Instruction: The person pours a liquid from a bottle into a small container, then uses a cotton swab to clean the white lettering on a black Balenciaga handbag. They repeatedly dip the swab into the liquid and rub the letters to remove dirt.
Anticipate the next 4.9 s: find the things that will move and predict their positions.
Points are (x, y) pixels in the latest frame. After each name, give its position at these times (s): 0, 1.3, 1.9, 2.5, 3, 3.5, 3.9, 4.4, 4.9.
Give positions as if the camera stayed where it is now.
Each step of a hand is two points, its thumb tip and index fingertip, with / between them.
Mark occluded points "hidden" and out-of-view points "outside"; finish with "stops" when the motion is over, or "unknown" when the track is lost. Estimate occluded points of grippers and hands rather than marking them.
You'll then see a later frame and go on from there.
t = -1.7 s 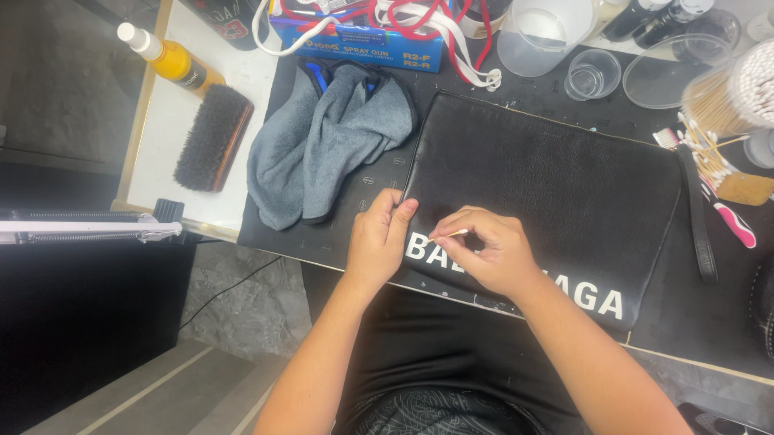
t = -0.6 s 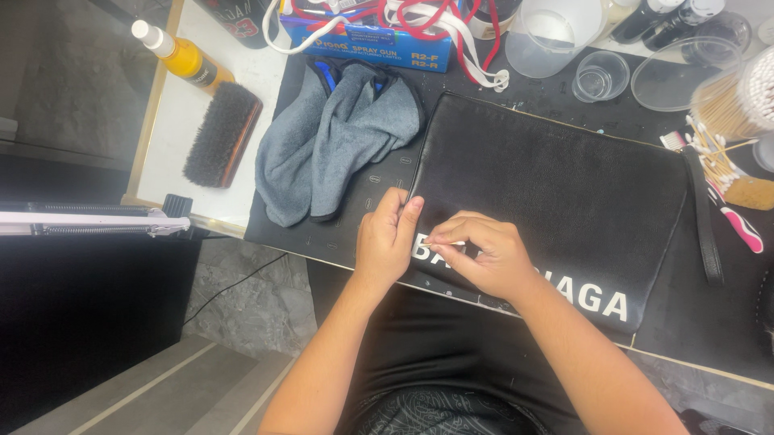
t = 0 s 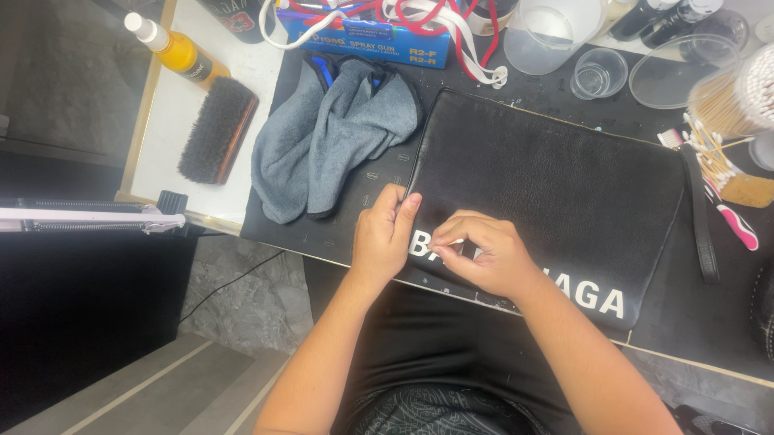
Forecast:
cotton swab with wooden stick: (446, 243) (440, 249) (436, 254) (574, 249) (606, 245) (604, 239) (597, 239) (650, 202) (636, 84)
left hand: (415, 196)/(408, 208) (415, 195)/(407, 208) (415, 196)/(407, 208) (424, 247)/(411, 183) (400, 203)/(403, 181) (346, 245)/(353, 266) (430, 182)/(436, 212) (390, 160)/(394, 186) (414, 167)/(395, 188)
right hand: (436, 247)/(441, 242) (430, 255)/(431, 250) (428, 258)/(429, 254) (564, 252)/(576, 249) (599, 246)/(607, 246) (598, 238)/(607, 236) (593, 241)/(599, 235) (640, 199)/(650, 200) (632, 85)/(640, 80)

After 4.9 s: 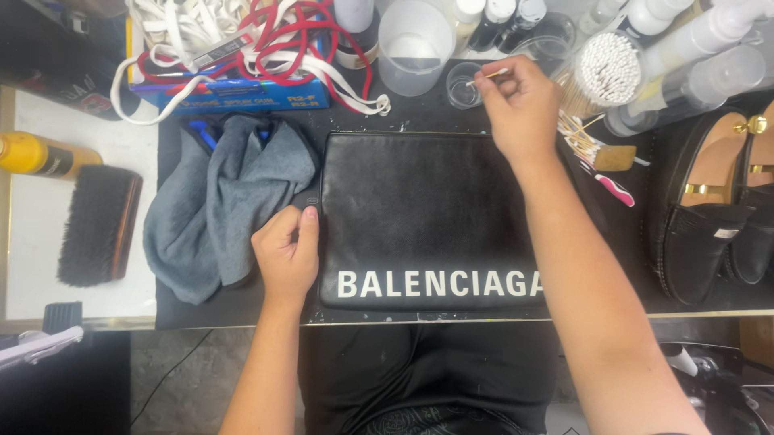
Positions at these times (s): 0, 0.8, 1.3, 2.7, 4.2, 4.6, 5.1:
cotton swab with wooden stick: (487, 77) (586, 135) (609, 129) (425, 144) (373, 259) stops
left hand: (312, 207)/(301, 233) (307, 204)/(308, 233) (305, 210)/(301, 238) (275, 202)/(288, 224) (345, 270)/(327, 266) stops
right hand: (485, 78)/(489, 72) (593, 142)/(588, 123) (607, 137)/(617, 130) (441, 138)/(451, 130) (374, 265)/(380, 256) stops

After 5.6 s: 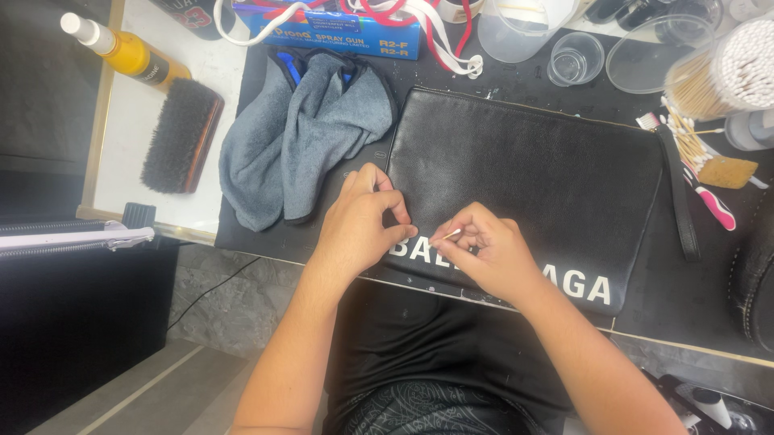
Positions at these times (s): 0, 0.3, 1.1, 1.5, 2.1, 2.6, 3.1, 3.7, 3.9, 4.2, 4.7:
cotton swab with wooden stick: (446, 237) (447, 236) (447, 236) (620, 82) (604, 55) (607, 58) (448, 248) (444, 254) (445, 246) stops
left hand: (413, 239)/(399, 228) (410, 248)/(406, 219) (415, 258)/(415, 227) (418, 268)/(411, 230) (415, 272)/(416, 233) (416, 273)/(416, 233) (411, 274)/(411, 233) stops
right hand: (441, 246)/(453, 238) (439, 246)/(454, 239) (444, 238)/(458, 229) (609, 79)/(637, 82) (596, 54)/(621, 51) (599, 59)/(615, 58) (444, 252)/(446, 246) (440, 258)/(441, 253) stops

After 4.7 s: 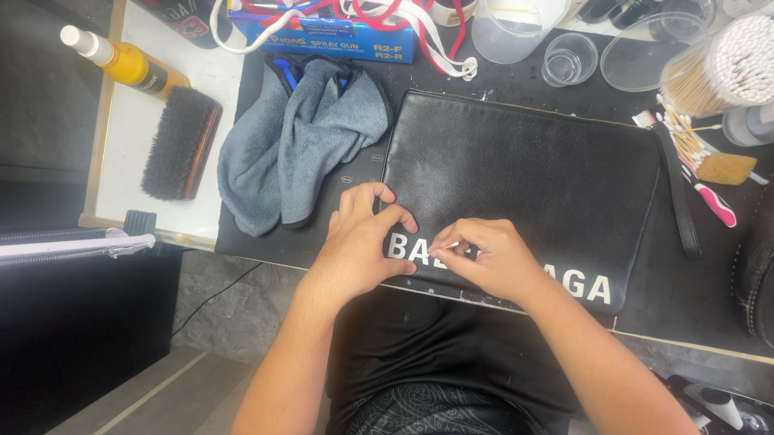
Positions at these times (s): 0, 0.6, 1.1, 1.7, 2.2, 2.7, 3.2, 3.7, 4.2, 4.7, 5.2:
cotton swab with wooden stick: (444, 248) (607, 67) (585, 69) (474, 224) (448, 249) (447, 250) (444, 252) (446, 244) stops
right hand: (435, 257)/(437, 251) (593, 62)/(611, 64) (578, 65)/(590, 72) (473, 222)/(484, 216) (441, 257)/(443, 251) (438, 259)/(439, 252) (437, 259)/(438, 253) (441, 251)/(444, 245) stops

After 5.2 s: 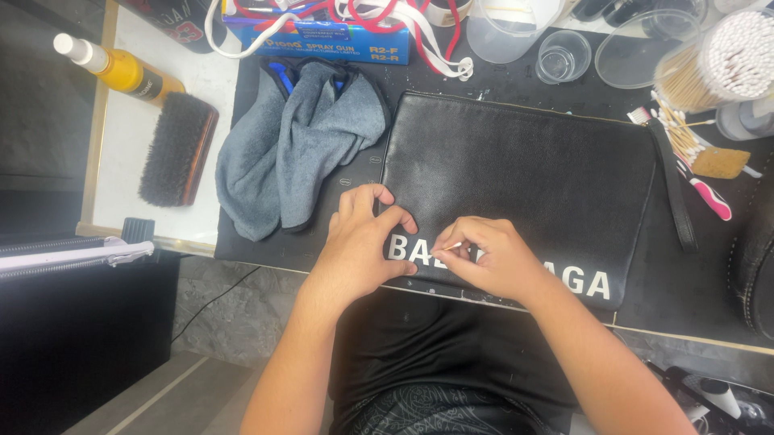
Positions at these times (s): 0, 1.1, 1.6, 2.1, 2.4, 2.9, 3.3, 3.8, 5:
cotton swab with wooden stick: (446, 248) (444, 244) (455, 222) (597, 67) (582, 62) (496, 172) (443, 251) stops
left hand: (411, 277)/(409, 236) (412, 277)/(410, 236) (412, 277)/(410, 236) (416, 261)/(412, 241) (407, 225)/(407, 220) (406, 222)/(407, 217) stops
right hand: (438, 255)/(442, 251) (434, 251)/(442, 245) (453, 225)/(460, 219) (598, 66)/(605, 66) (581, 64)/(587, 61) (502, 179)/(507, 172) (440, 259)/(440, 253) (440, 258)/(439, 253) (445, 255)/(450, 249)

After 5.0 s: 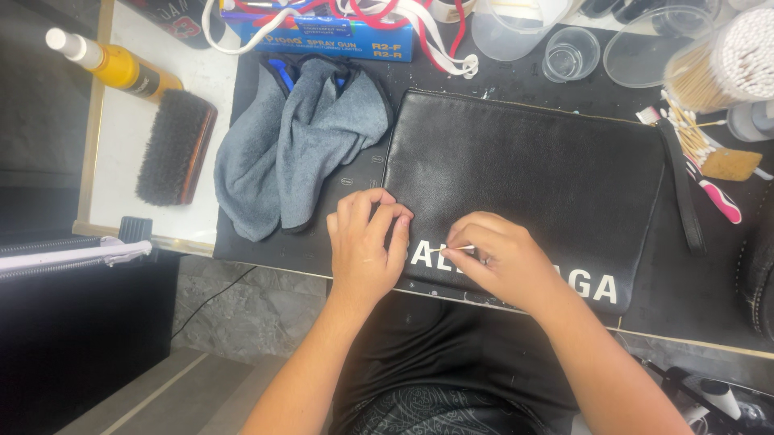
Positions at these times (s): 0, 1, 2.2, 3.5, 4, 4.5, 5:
cotton swab with wooden stick: (451, 249) (439, 248) (531, 238) (632, 43) (586, 56) (614, 55) (471, 254)
left hand: (406, 220)/(405, 213) (407, 221)/(405, 212) (410, 220)/(410, 211) outside (504, 427)/(504, 423) outside (451, 148)/(456, 142)
right hand: (447, 255)/(453, 248) (439, 259)/(436, 252) (527, 240)/(526, 229) (619, 48)/(627, 38) (584, 65)/(588, 56) (602, 80)/(605, 75) (469, 258)/(467, 250)

